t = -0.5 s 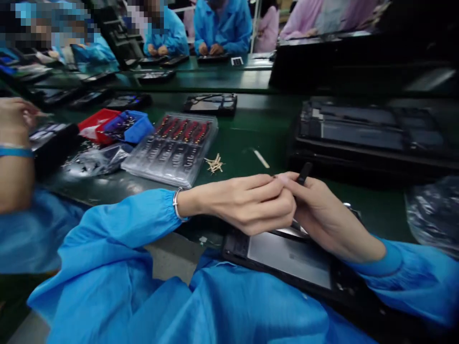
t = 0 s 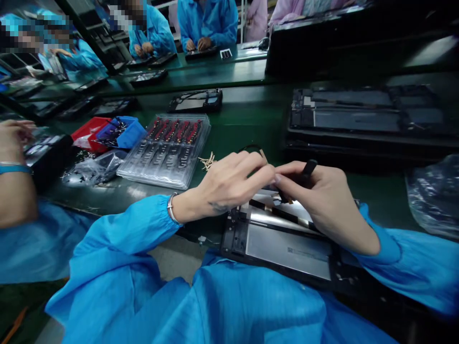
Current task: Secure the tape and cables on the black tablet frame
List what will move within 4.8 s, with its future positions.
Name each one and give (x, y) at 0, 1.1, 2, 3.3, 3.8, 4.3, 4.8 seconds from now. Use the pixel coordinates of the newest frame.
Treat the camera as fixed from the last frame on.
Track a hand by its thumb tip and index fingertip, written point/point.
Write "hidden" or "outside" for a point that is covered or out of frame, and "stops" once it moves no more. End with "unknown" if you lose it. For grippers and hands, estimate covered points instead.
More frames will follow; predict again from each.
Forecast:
black tweezers: (307, 172) hidden (339, 155) hidden hidden hidden (358, 186)
thin black flex cable: (276, 186) hidden (272, 184) hidden hidden hidden (290, 202)
beige tape backing strip: (263, 156) (211, 158) hidden hidden hidden hidden hidden
left hand: (276, 180)/(267, 173) (203, 152)/(209, 153) (293, 181)/(274, 193) (227, 175)/(231, 177) (199, 246)/(203, 244) (223, 236)/(224, 231) (296, 181)/(278, 185)

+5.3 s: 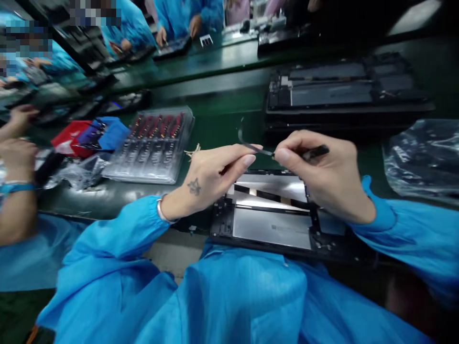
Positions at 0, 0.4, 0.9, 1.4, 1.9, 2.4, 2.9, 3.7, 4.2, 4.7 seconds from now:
black tablet frame: (276, 215) (276, 215) (276, 215) (276, 215) (276, 215) (276, 215) (276, 215) (271, 213) (274, 206) hidden
black tweezers: (310, 154) (326, 179) (330, 179) (329, 177) (333, 173) (331, 180) (328, 182) (320, 207) (312, 236) hidden
thin black flex cable: (252, 147) (282, 185) (284, 182) (285, 181) (288, 181) (289, 182) (289, 181) (289, 179) (293, 174) hidden
left hand: (256, 161)/(260, 156) (246, 166)/(246, 169) (258, 186)/(261, 182) (264, 188)/(262, 186) (263, 185)/(268, 182) (265, 187)/(275, 177) (263, 183)/(276, 177) (286, 175)/(288, 175) (291, 167)/(291, 166) (316, 111)/(287, 130)
right hand: (274, 151)/(280, 162) (299, 181)/(304, 186) (307, 180)/(309, 187) (299, 178)/(308, 185) (304, 177)/(312, 184) (308, 179)/(314, 187) (309, 180)/(313, 187) (354, 245)/(282, 231) (290, 245)/(281, 222) (450, 175)/outside

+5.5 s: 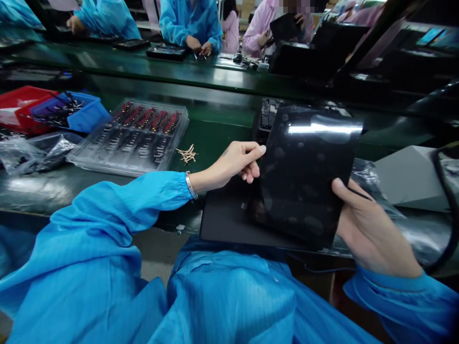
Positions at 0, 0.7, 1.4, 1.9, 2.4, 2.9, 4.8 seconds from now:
black tablet frame: (307, 177) (384, 96) (306, 166) (307, 167) (258, 207) (261, 220) hidden
black tablet frame: (355, 118) (355, 118) (355, 118) (355, 118) (355, 118) (355, 118) (285, 90)
black tweezers: (359, 194) (362, 190) (366, 186) (366, 187) (331, 224) (283, 237) (325, 188)
thin black flex cable: hidden hidden hidden hidden (276, 167) (272, 192) hidden
left hand: (279, 142)/(256, 160) (286, 139)/(266, 137) (274, 130)/(252, 147) (281, 131)/(254, 147) (258, 164)/(260, 153) (209, 184)/(209, 175) (284, 100)/(279, 102)

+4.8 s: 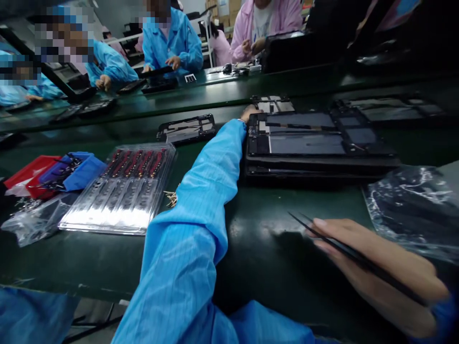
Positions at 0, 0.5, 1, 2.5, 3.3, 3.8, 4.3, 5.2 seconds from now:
black tablet frame: (273, 105) (263, 160) (246, 264) (236, 267) (366, 334) (366, 334) (272, 266) (269, 281)
black tweezers: (355, 256) (417, 254) outside outside hidden hidden (423, 261) (291, 214)
right hand: (318, 240)/(313, 228) (366, 233)/(368, 219) outside outside unknown

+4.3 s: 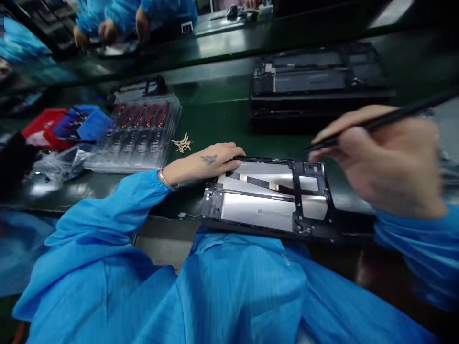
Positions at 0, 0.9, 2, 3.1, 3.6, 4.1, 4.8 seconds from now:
black tablet frame: (267, 198) (263, 199) (253, 192) (226, 187) stops
black tweezers: (380, 121) (288, 137) (286, 138) hidden hidden (245, 144) (256, 132)
left hand: (241, 162)/(244, 160) (238, 164)/(242, 165) (238, 165)/(242, 165) (132, 98)/(139, 96) (132, 111)/(126, 108) (162, 100)/(176, 104) (237, 152)/(233, 150)
right hand: (338, 136)/(328, 137) (267, 146)/(268, 149) (266, 146)/(266, 149) unknown

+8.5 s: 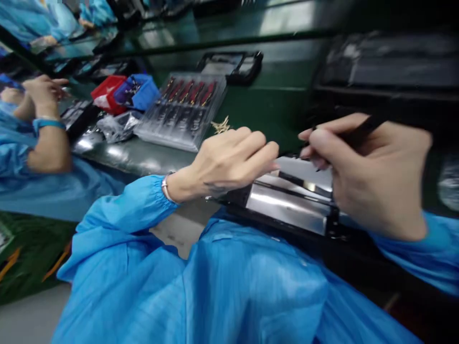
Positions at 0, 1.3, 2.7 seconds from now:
black tweezers: (355, 134) (369, 167) (373, 164)
thin black flex cable: (314, 158) (316, 168) (323, 167)
left hand: (277, 169)/(268, 157) (279, 143)/(286, 142) (287, 160)/(302, 161)
right hand: (315, 130)/(310, 137) (344, 167)/(342, 174) (343, 163)/(344, 169)

